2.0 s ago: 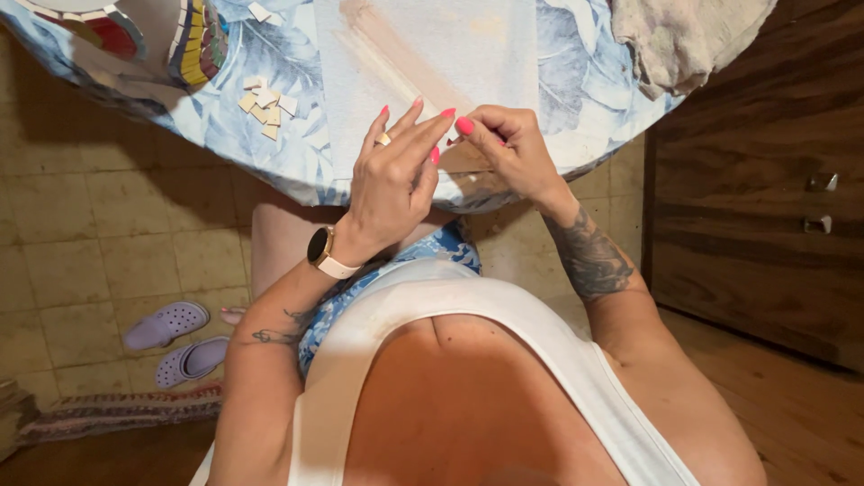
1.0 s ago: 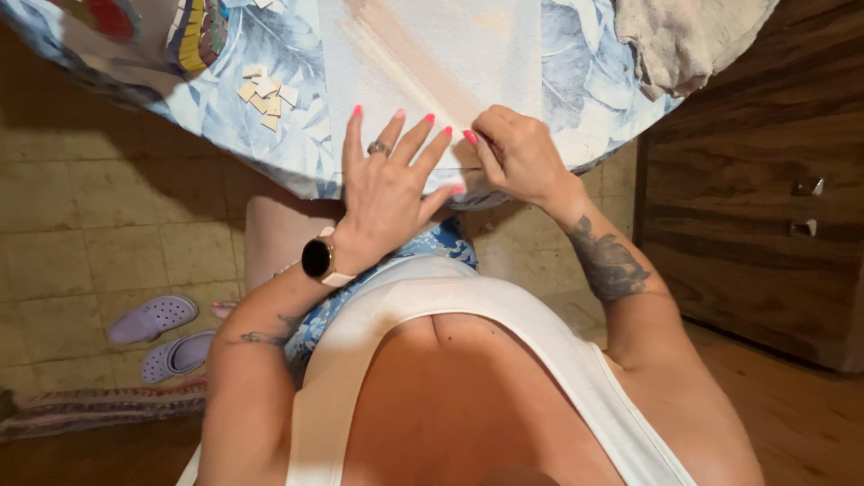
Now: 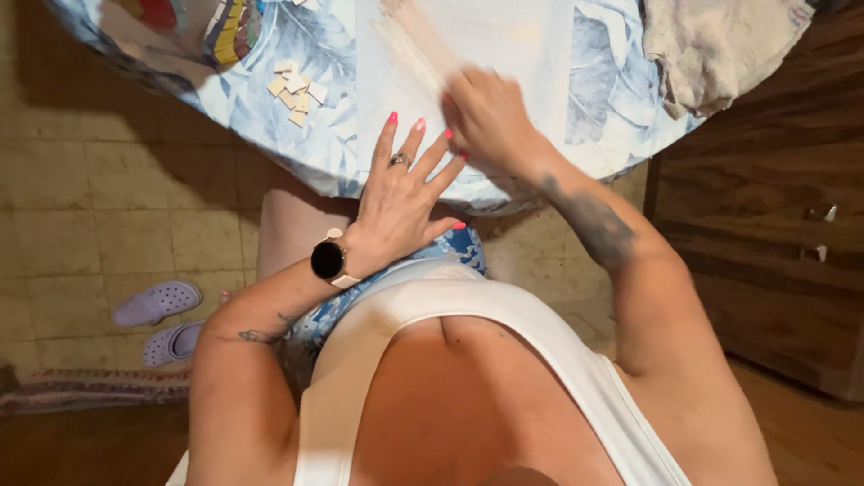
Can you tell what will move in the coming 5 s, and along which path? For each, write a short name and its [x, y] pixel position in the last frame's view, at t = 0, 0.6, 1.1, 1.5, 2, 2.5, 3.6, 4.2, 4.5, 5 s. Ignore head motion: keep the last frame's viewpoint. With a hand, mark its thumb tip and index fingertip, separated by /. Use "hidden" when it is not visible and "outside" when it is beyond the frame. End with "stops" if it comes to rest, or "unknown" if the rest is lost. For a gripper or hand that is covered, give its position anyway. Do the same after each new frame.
left hand: [460, 225]/[463, 155] [481, 204]/[470, 148] [467, 147]/[481, 107] [469, 149]/[482, 119] [467, 153]/[477, 126] [469, 150]/[475, 134] [467, 228]/[466, 157] stops
right hand: [447, 95]/[456, 98] [514, 144]/[516, 151] [488, 125]/[479, 138] [491, 121]/[481, 140] [491, 120]/[491, 144] [492, 124]/[483, 148] [464, 116]/[474, 119] [435, 89]/[450, 90] [460, 116]/[470, 113] [484, 148]/[493, 145]

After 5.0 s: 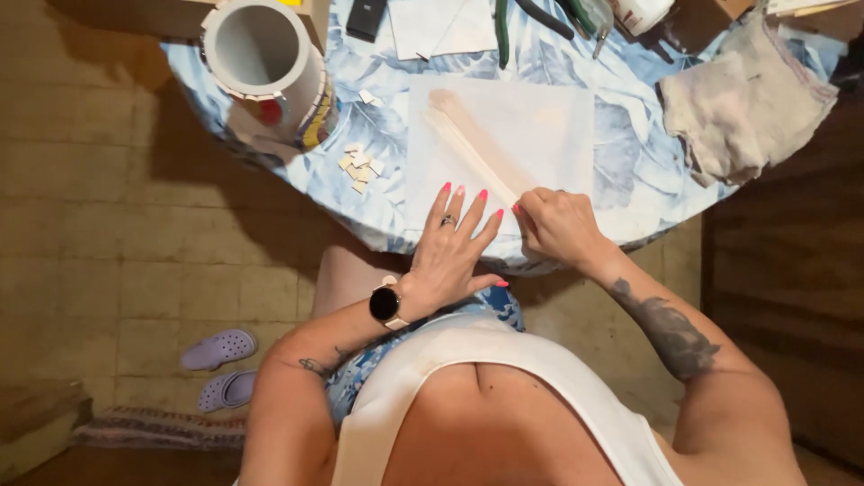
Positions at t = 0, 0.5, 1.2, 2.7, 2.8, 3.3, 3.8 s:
left hand: [501, 284]/[503, 216] [500, 284]/[505, 218] [496, 284]/[502, 217] [487, 209]/[495, 180] [483, 213]/[492, 183] [483, 213]/[489, 186] [477, 215]/[476, 177]
right hand: [520, 213]/[528, 211] [490, 176]/[502, 176] [509, 198]/[518, 194] [519, 179]/[495, 203] [500, 185]/[493, 199] [495, 193]/[496, 204] [493, 194]/[494, 209]

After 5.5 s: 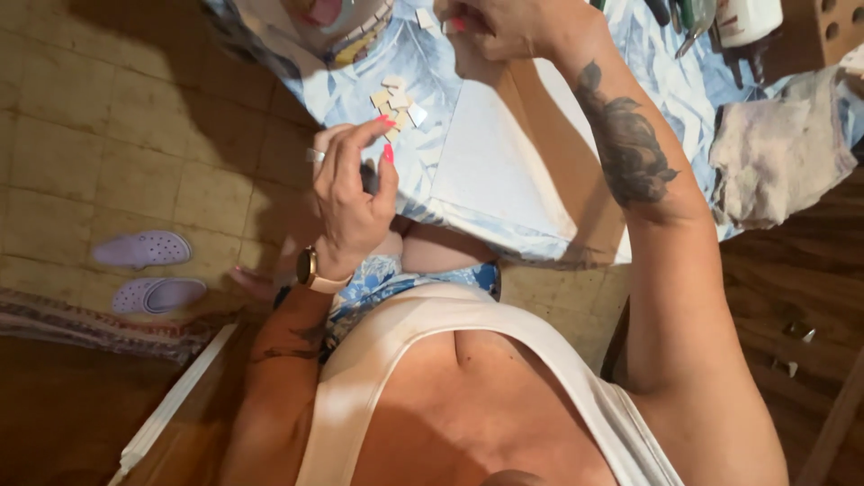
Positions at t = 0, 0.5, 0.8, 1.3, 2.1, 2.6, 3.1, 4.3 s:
small white mosaic tile: [391, 82] [391, 82] [391, 82] [391, 82] [391, 82] [400, 89] hidden [531, 162]
left hand: [382, 150]/[386, 126] [405, 130]/[420, 111] [401, 120]/[412, 106] [404, 114]/[415, 102] [361, 125]/[370, 103] [378, 136]/[383, 110] [423, 119]/[428, 90] [532, 188]/[541, 151]
right hand: [478, 29]/[477, 34] [457, 14]/outside [453, 25]/outside [455, 27]/outside [438, 54]/[438, 37] [422, 73]/[418, 66] [496, 128]/[496, 123] [545, 166]/[540, 164]

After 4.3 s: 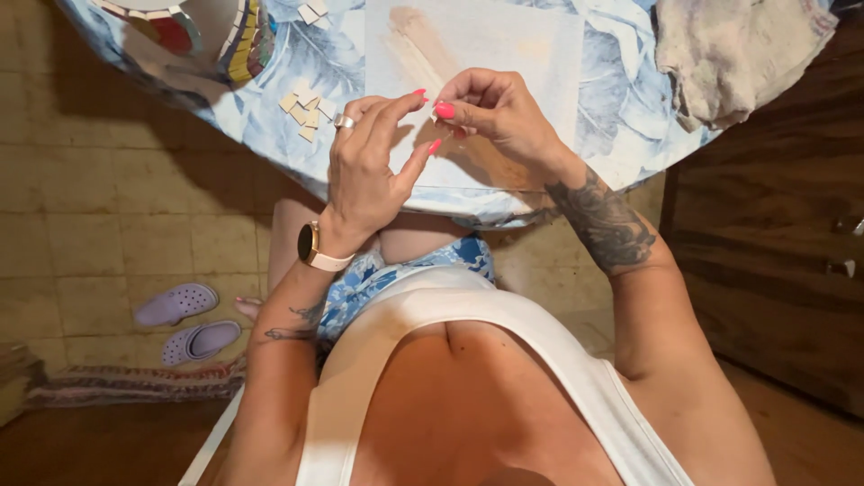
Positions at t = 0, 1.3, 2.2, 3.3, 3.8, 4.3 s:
small white mosaic tile: [435, 112] [442, 121] hidden hidden [498, 162] [489, 155]
left hand: [432, 136]/[421, 96] [440, 127]/[439, 108] [463, 233]/[465, 165] [465, 237]/[469, 170] [478, 169]/[495, 132] [473, 168]/[484, 153]
right hand: [439, 111]/[439, 111] [448, 110]/[458, 88] [462, 121]/[477, 134] [453, 119]/[474, 134] [503, 156]/[511, 178] [500, 147]/[499, 162]

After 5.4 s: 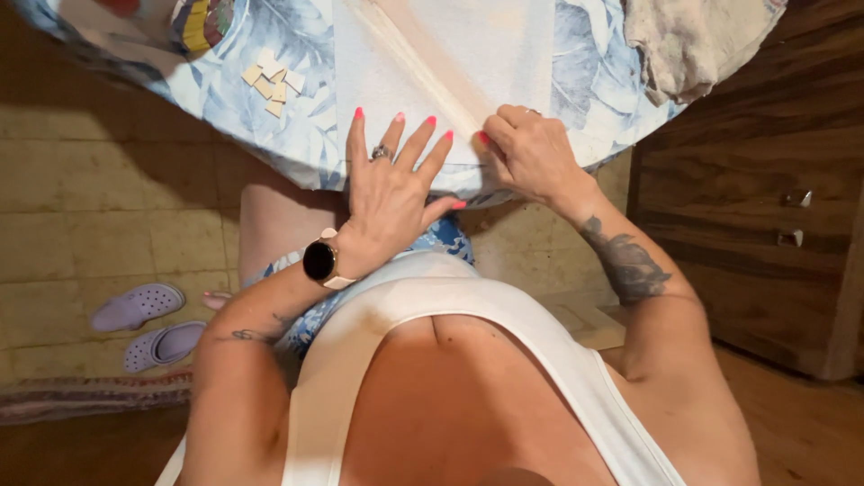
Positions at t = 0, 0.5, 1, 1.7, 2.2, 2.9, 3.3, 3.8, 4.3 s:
left hand: [462, 198]/[451, 138] [445, 218]/[448, 147] [450, 217]/[448, 148] [468, 186]/[461, 127] [462, 161]/[463, 118] [457, 193]/[445, 140] [444, 214]/[442, 147] [478, 184]/[462, 138] [458, 147]/[461, 137]

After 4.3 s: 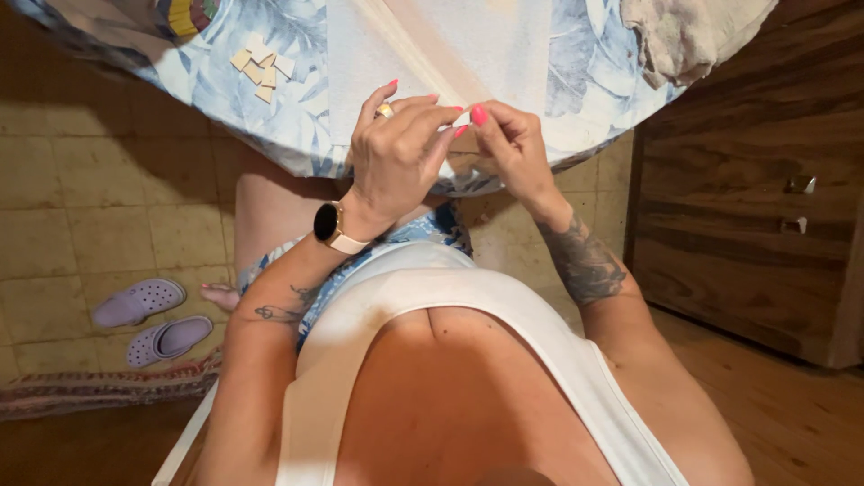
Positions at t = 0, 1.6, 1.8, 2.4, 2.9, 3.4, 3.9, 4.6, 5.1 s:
small white mosaic tile: [462, 119] hidden hidden hidden hidden [452, 109] [439, 113] stops
left hand: [454, 126]/[457, 114] [438, 207]/[439, 134] [436, 209]/[439, 135] [431, 198]/[436, 133] [462, 154]/[440, 87] [460, 147]/[447, 88] [455, 150]/[442, 78] [445, 125]/[458, 96] [433, 122]/[450, 89]
right hand: [475, 113]/[465, 133] [407, 60]/[426, 69] unknown

